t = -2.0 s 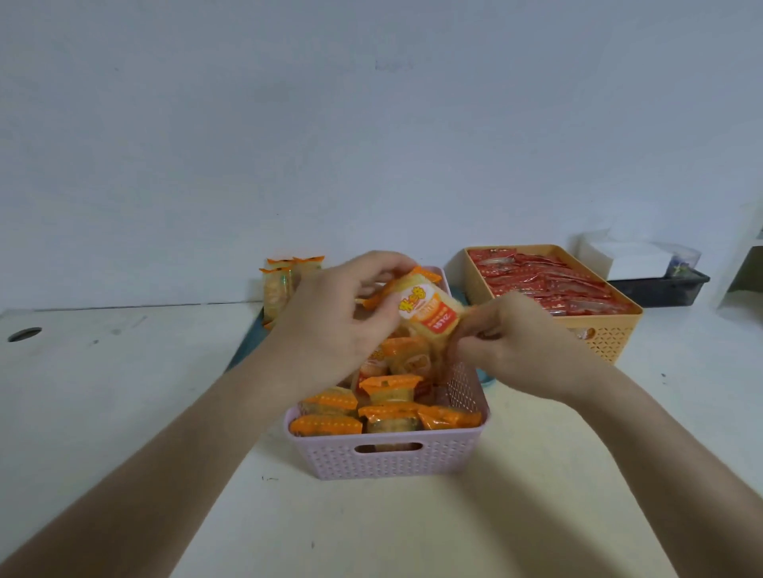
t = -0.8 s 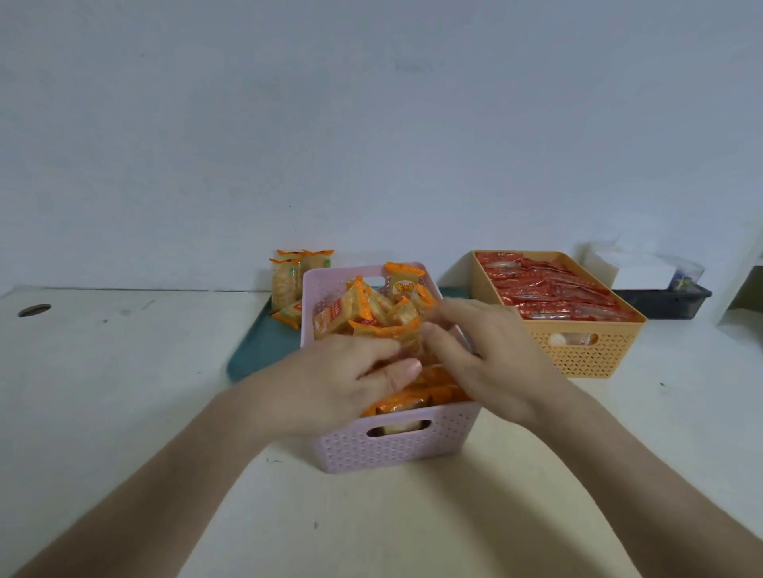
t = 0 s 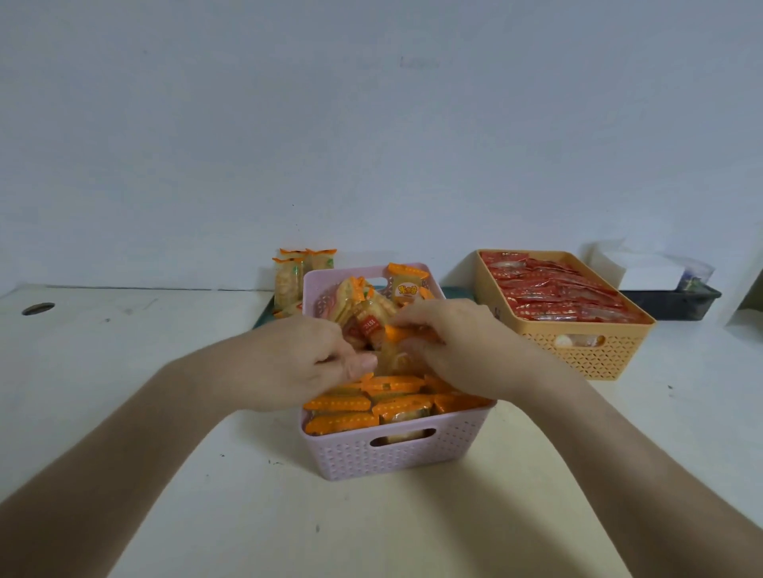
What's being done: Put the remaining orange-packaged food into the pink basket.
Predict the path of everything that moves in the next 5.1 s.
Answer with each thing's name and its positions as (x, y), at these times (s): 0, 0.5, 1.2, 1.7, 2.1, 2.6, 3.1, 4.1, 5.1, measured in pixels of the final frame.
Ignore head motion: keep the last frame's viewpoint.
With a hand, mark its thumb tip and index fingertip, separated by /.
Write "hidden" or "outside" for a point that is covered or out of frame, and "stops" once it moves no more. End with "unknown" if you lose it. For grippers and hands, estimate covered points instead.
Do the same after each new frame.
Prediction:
left hand: (380, 367)/(342, 390) (393, 364)/(381, 380) (379, 344)/(380, 344) (378, 359)/(384, 350) (366, 340)/(390, 317) (397, 355)/(377, 365) (369, 294)/(367, 301) (371, 345)/(409, 320) (395, 347)/(402, 335)
right hand: (401, 332)/(378, 322) (380, 343)/(358, 347) (439, 325)/(416, 318) (435, 348)/(395, 330) (390, 354)/(372, 336) (389, 335)/(387, 322) (406, 305)/(426, 296) (418, 328)/(389, 310) (386, 337)/(396, 344)

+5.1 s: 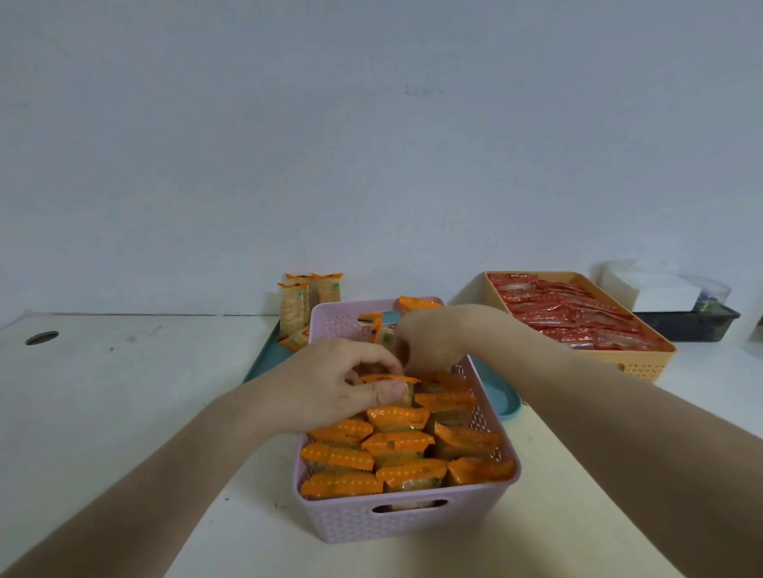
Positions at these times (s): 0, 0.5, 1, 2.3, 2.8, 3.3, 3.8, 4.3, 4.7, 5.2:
left hand: (408, 386)/(414, 370) (407, 405)/(408, 372) (392, 350)/(388, 375) (362, 327)/(363, 346) (393, 350)/(397, 318) (429, 381)/(423, 383) (442, 385)/(427, 398) (425, 335)/(414, 370) (362, 368)/(369, 368) (381, 363)/(391, 311)
right hand: (396, 369)/(406, 376) (402, 373)/(393, 373) (391, 369)/(389, 347) (411, 324)/(387, 316) (419, 339)/(415, 347) (435, 372)/(418, 368) (413, 334)/(410, 340) (445, 344)/(413, 361) (380, 371)/(374, 360) (396, 359)/(403, 367)

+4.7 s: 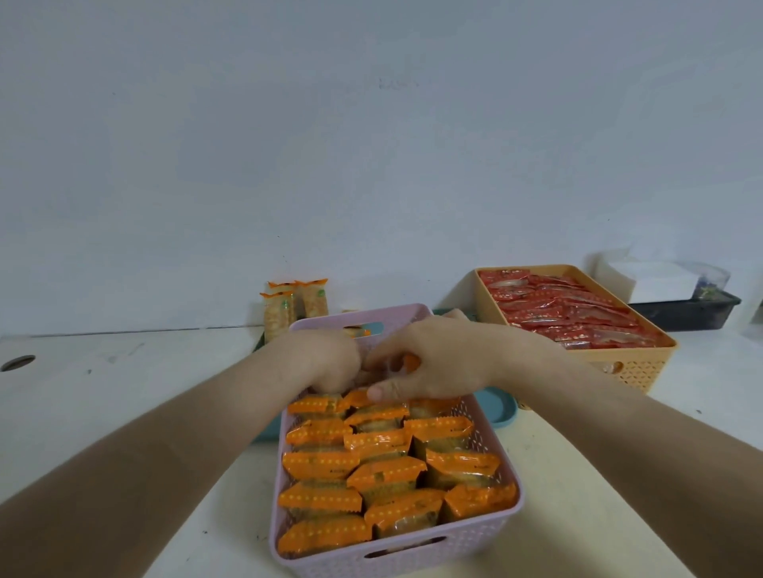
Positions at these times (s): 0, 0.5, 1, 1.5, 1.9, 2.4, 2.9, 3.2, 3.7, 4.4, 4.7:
bunch of orange snack packets: (293, 303) (293, 303) (293, 303) (293, 303) (302, 311) (339, 309) (337, 243) (355, 315) (371, 381) stops
orange snack packet: hidden hidden hidden hidden hidden hidden (336, 310) (336, 310) (336, 310) (332, 290) (301, 227)
orange snack packet: hidden hidden hidden hidden hidden hidden hidden hidden hidden (338, 319) (363, 257)
left hand: (348, 380)/(357, 378) (366, 376)/(374, 319) (348, 380)/(349, 391) (257, 273)/(252, 261) (332, 311)/(300, 282) (343, 348)/(337, 296) (338, 306)/(324, 230) (335, 364)/(357, 326) (259, 292)/(283, 297) (344, 339)/(349, 302) (303, 246)/(317, 229)
right hand: (361, 387)/(356, 374) (380, 372)/(388, 379) (367, 380)/(374, 403) (415, 229)/(416, 251) (364, 295)/(371, 330) (343, 289)/(346, 300) (357, 240)/(354, 210) (366, 373)/(354, 249) (409, 258)/(400, 223) (347, 315)/(343, 307) (379, 249)/(380, 221)

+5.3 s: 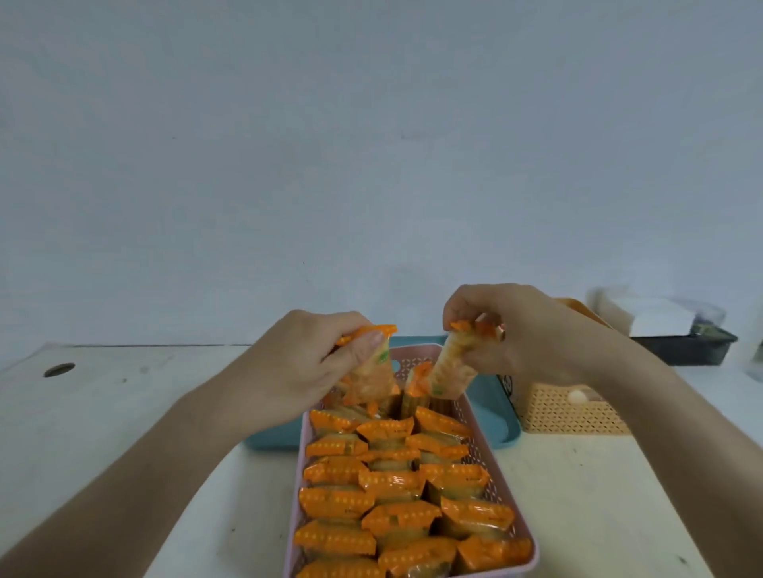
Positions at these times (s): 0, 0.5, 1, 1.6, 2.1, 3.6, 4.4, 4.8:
orange snack packet: (367, 364) (394, 385) (401, 392) (399, 405) hidden hidden hidden hidden
orange snack packet: (457, 360) (440, 381) hidden hidden hidden hidden hidden hidden
orange snack packet: hidden hidden hidden hidden hidden hidden (401, 372) (413, 346)
left hand: (384, 326)/(375, 356) (410, 362)/(404, 366) (359, 405)/(363, 411) (365, 388)/(384, 365) (371, 387)/(344, 407) (368, 388)/(373, 388) (383, 362)/(398, 360) (380, 365)/(378, 362)
right hand: (455, 358)/(442, 330) (410, 400)/(392, 349) (395, 382)/(386, 377) (378, 403)/(385, 395) (376, 391)/(379, 401) (421, 359)/(418, 370) (420, 370)/(408, 359) (431, 325)/(427, 314)

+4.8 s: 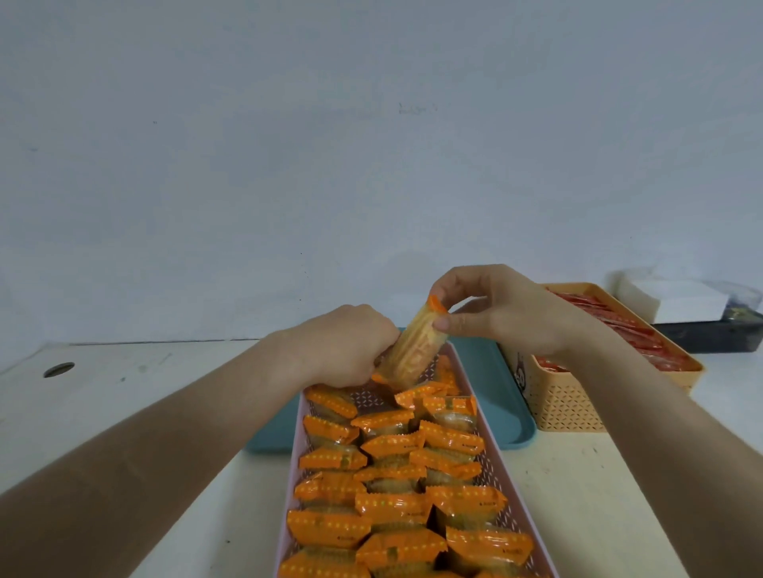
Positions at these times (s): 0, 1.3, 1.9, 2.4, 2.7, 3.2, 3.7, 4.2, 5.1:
orange snack packet: (414, 346) (443, 318) (437, 320) (424, 361) (426, 374) (421, 377) (426, 367) hidden hidden
left hand: (380, 365)/(377, 362) (411, 384)/(405, 373) (416, 355)/(444, 346) (404, 379)/(397, 377) (395, 381)/(392, 370) (360, 378)/(367, 373) (372, 384)/(357, 362) (401, 395)/(376, 392) (382, 440)/(392, 381)
right hand: (433, 321)/(429, 310) (460, 278)/(454, 284) (449, 279)/(445, 288) (403, 352)/(406, 338) (412, 395)/(397, 362) (419, 399)/(392, 349) (428, 396)/(398, 339) (369, 384)/(368, 370) (429, 382)/(406, 381)

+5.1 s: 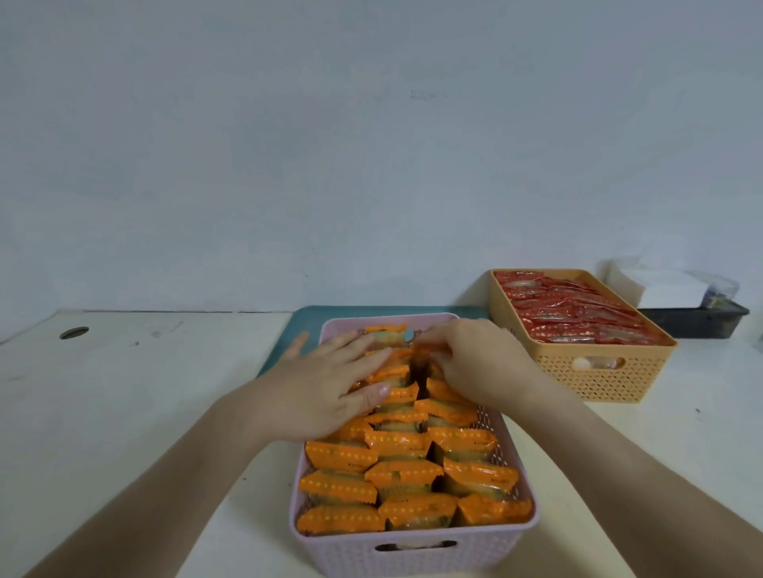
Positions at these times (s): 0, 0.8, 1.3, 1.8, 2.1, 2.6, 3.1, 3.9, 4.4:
pink plastic basket: (405, 447) (405, 447) (373, 401) (314, 329) (314, 341) stops
yellow basket of red packets: (578, 335) (578, 335) (578, 335) (578, 335) (578, 335) (578, 335) (588, 336) (450, 340) (447, 340)
left hand: (387, 390)/(396, 343) (372, 382)/(373, 337) (292, 393)/(323, 376) (257, 309)/(278, 307) (251, 319)/(270, 321) (467, 342)/(478, 326) (563, 357)/(538, 306) (391, 373)/(386, 344) (372, 359)/(378, 334)
right hand: (429, 345)/(409, 345) (433, 384)/(427, 335) (442, 347)/(430, 377) (367, 295)/(351, 315) (377, 316)/(359, 334) (613, 288)/(612, 275) (681, 347)/(646, 342) (520, 329)/(501, 344) (515, 317)/(488, 341)

